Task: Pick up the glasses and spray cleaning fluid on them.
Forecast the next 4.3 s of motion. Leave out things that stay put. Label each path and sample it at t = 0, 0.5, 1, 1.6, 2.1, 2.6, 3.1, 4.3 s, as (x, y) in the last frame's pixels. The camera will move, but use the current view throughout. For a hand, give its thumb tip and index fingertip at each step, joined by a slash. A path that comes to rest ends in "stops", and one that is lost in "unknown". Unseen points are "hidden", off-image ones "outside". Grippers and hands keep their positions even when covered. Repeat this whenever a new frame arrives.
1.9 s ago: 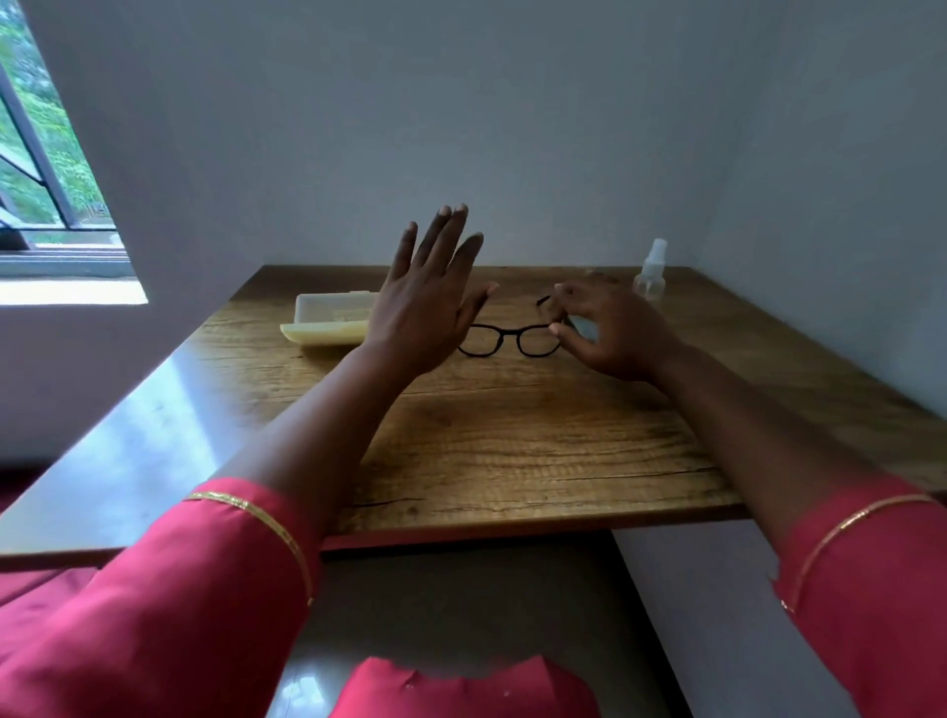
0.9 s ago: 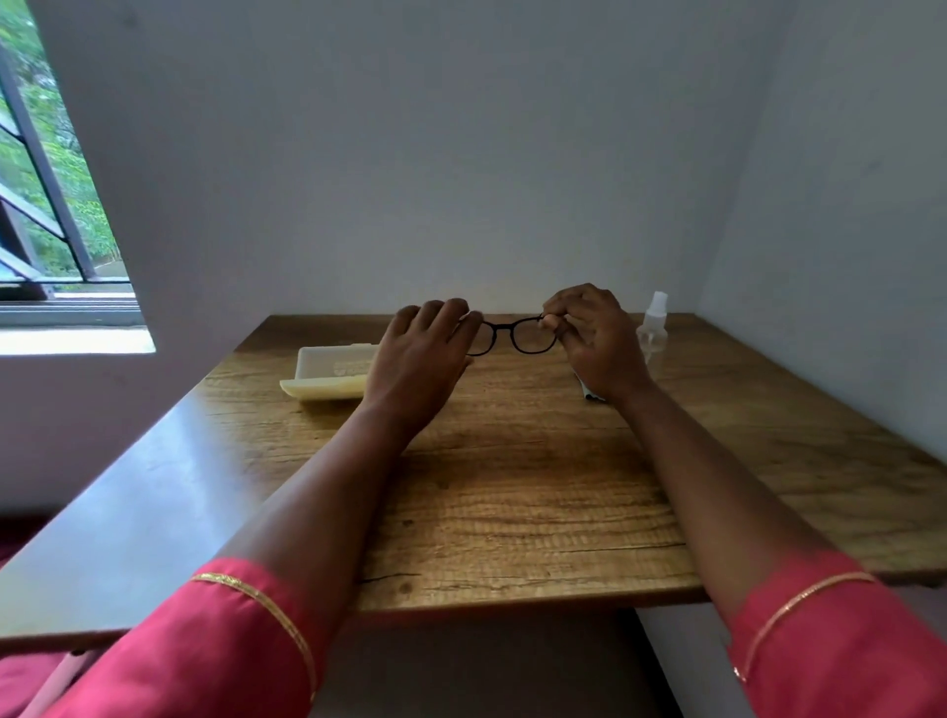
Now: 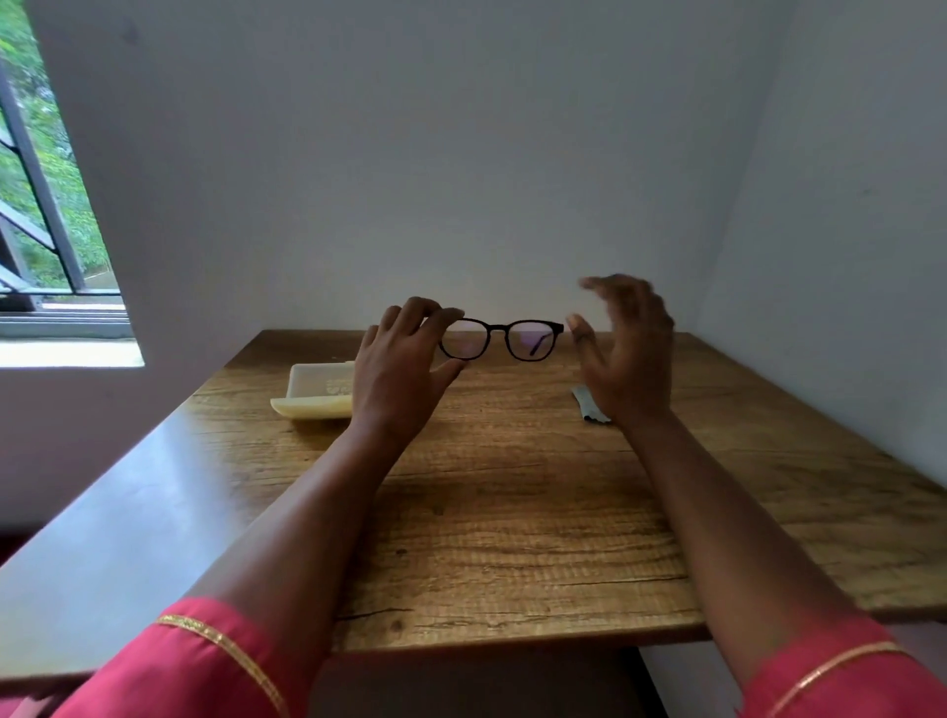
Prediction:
small clear spray bottle: (648, 348) (646, 345) (595, 345) (579, 351) (572, 338) (552, 347) (558, 343) (506, 359)
right hand: (575, 318)/(586, 283) (617, 385)/(675, 291) (577, 346)/(607, 281) (549, 352)/(559, 278) (553, 352)/(558, 276) (547, 374)/(529, 306) (552, 364)/(538, 300) (508, 377)/(479, 316)

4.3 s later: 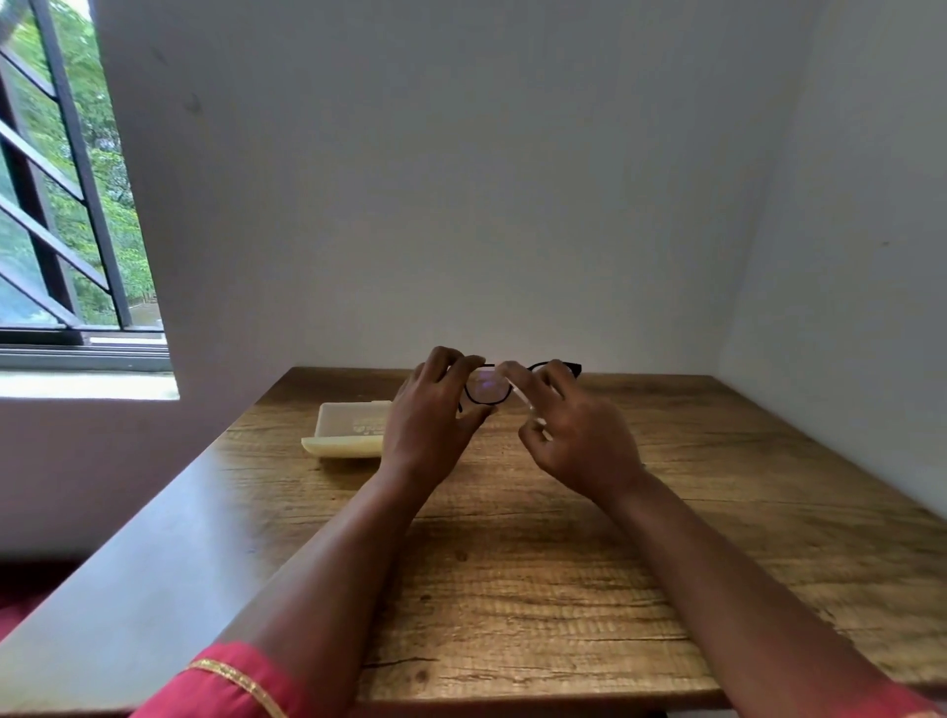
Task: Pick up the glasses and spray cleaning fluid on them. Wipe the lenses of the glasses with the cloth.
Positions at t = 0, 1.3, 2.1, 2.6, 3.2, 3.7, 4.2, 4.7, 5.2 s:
black-framed glasses: (503, 375) (524, 380) (524, 380) (523, 380) (488, 387) (477, 389) (500, 379) (560, 370) (507, 368)
small clear spray bottle: (530, 406) (698, 395) (693, 420) stops
grey-green cleaning cloth: (619, 455) (619, 455) (608, 447) (613, 363) (504, 380) (493, 386) (517, 376) (478, 389) (488, 392)
right hand: (531, 421)/(503, 361) (679, 400)/(705, 380) (603, 430)/(609, 428) (620, 358)/(624, 352) (511, 383)/(503, 370) (517, 395)/(495, 371) (529, 377)/(536, 371) (493, 402)/(477, 388) (504, 409)/(495, 396)

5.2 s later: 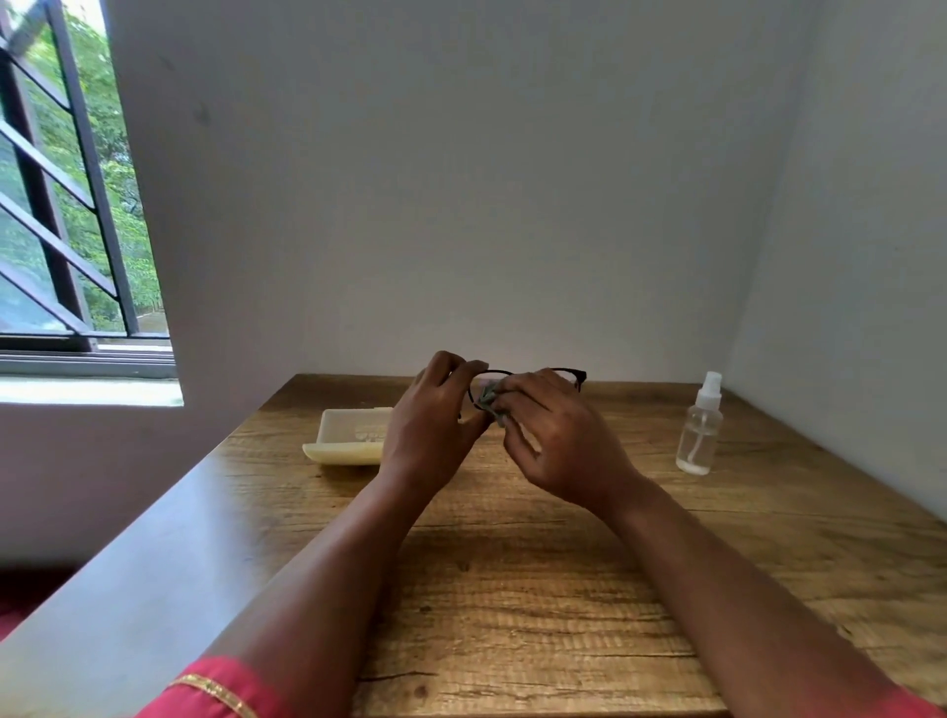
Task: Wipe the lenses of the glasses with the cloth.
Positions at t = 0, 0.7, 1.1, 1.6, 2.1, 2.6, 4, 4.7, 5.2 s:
black-framed glasses: (511, 375) (519, 376) (509, 384) (516, 366) (524, 375) (528, 381) (528, 383) (527, 373) (519, 362)
grey-green cleaning cloth: (491, 397) (489, 392) (525, 372) (547, 389) (568, 376) (551, 378) (549, 385) (543, 391) (567, 383)
right hand: (508, 416)/(499, 402) (511, 414)/(491, 392) (546, 385)/(528, 363) (563, 396)/(554, 385) (577, 378)/(573, 368) (562, 382)/(553, 369) (560, 383)/(554, 371) (558, 392)/(551, 377) (585, 377)/(581, 366)

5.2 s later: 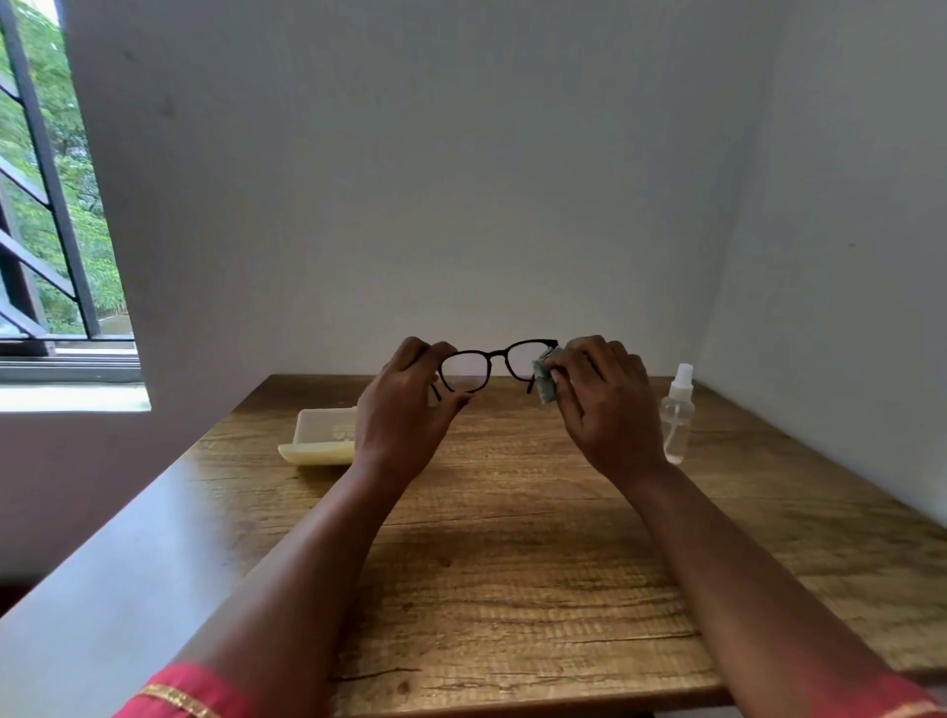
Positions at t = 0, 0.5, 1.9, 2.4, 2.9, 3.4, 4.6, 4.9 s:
black-framed glasses: (497, 357) (513, 374) (489, 341) (516, 358) (501, 364) (500, 373) (493, 364) (509, 381)
grey-green cleaning cloth: (545, 378) (537, 378) (495, 438) (503, 433) (563, 399) (550, 355) (539, 381) (531, 386)
left hand: (471, 396)/(455, 352) (484, 408)/(470, 360) (472, 384)/(442, 347) (495, 398)/(470, 359) (473, 401)/(458, 356) (470, 407)/(458, 356) (462, 403)/(450, 355) (482, 415)/(471, 365)
right hand: (562, 371)/(559, 360) (554, 368)/(551, 360) (494, 412)/(524, 397) (500, 408)/(530, 390) (586, 387)/(594, 368) (562, 371)/(558, 346) (547, 384)/(538, 369) (537, 386)/(529, 367)

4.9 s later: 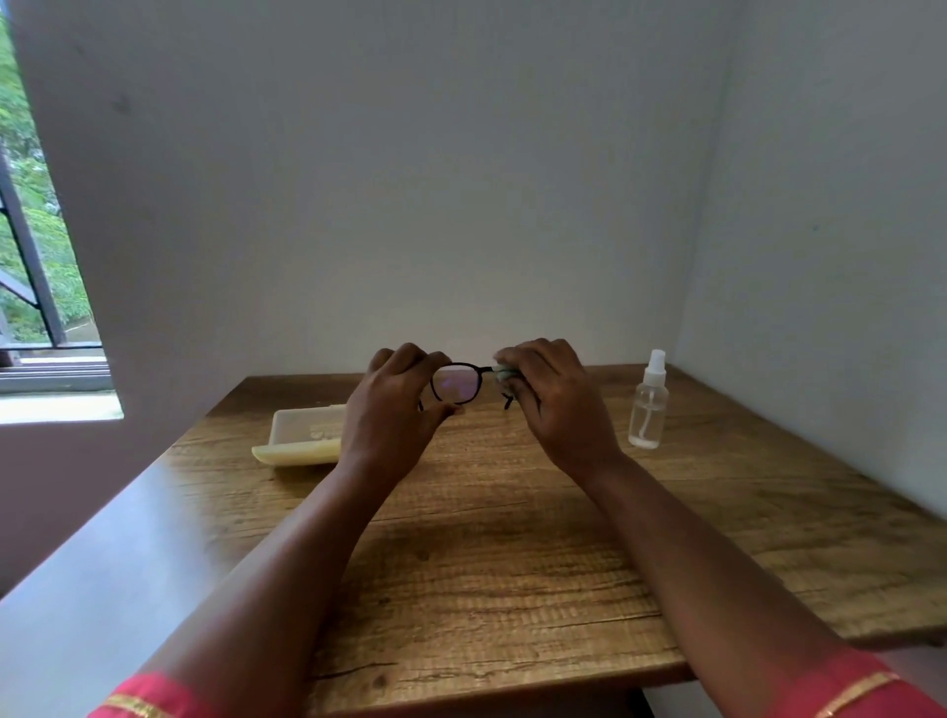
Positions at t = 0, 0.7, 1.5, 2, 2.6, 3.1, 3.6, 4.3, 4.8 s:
black-framed glasses: (484, 373) (464, 351) (465, 367) (474, 359) (475, 360) (479, 371) (469, 360) (455, 377) (443, 378)
grey-green cleaning cloth: (506, 378) (495, 391) (484, 366) (522, 354) (523, 357) (497, 367) (489, 371) (466, 367) (455, 368)
left hand: (458, 409)/(445, 359) (437, 393)/(421, 349) (445, 405)/(431, 356) (445, 399)/(430, 352) (449, 399)/(433, 353) (453, 405)/(442, 355) (441, 401)/(427, 354) (451, 410)/(439, 359) (455, 401)/(440, 357)
right hand: (512, 378)/(503, 359) (500, 386)/(496, 375) (492, 386)/(490, 376) (544, 367)/(532, 350) (542, 368)/(533, 352) (511, 375)/(499, 363) (509, 385)/(492, 369) (487, 376)/(475, 360) (475, 392)/(459, 366)

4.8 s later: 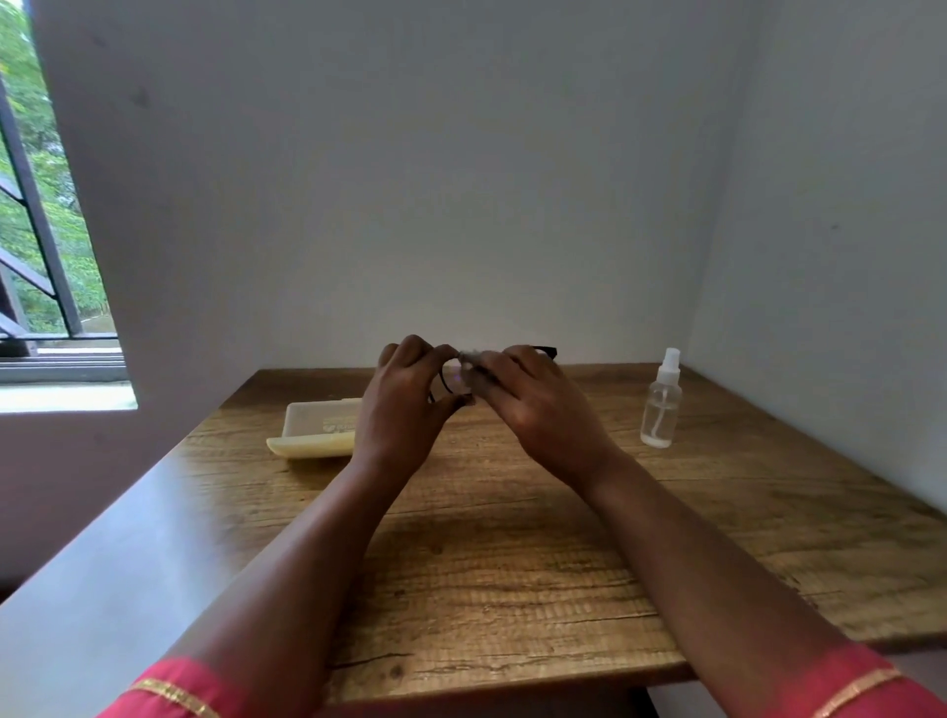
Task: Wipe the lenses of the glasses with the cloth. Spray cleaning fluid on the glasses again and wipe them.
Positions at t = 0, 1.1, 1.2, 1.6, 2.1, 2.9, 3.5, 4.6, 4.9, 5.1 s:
black-framed glasses: (457, 373) (462, 361) (465, 374) (502, 358) (485, 349) (489, 357) (470, 349) (476, 345) (478, 376) (500, 382)
grey-green cleaning cloth: (469, 363) (461, 370) (473, 359) (457, 372) (521, 350) (501, 371) (559, 417) (546, 451) stops
left hand: (468, 397)/(454, 352) (467, 398)/(454, 356) (470, 400)/(455, 356) (465, 395)/(453, 357) (459, 392)/(440, 347) (463, 397)/(449, 348) (441, 391)/(426, 346) (509, 404)/(493, 368) (518, 415)/(503, 371) (520, 433)/(476, 343)
right hand: (489, 387)/(473, 361) (485, 389)/(462, 371) (500, 382)/(476, 357) (484, 398)/(453, 375) (547, 364)/(532, 344) (527, 376)/(507, 371) (558, 405)/(554, 386) (511, 381)/(490, 372) (516, 376)/(492, 373) (538, 372)/(518, 371)

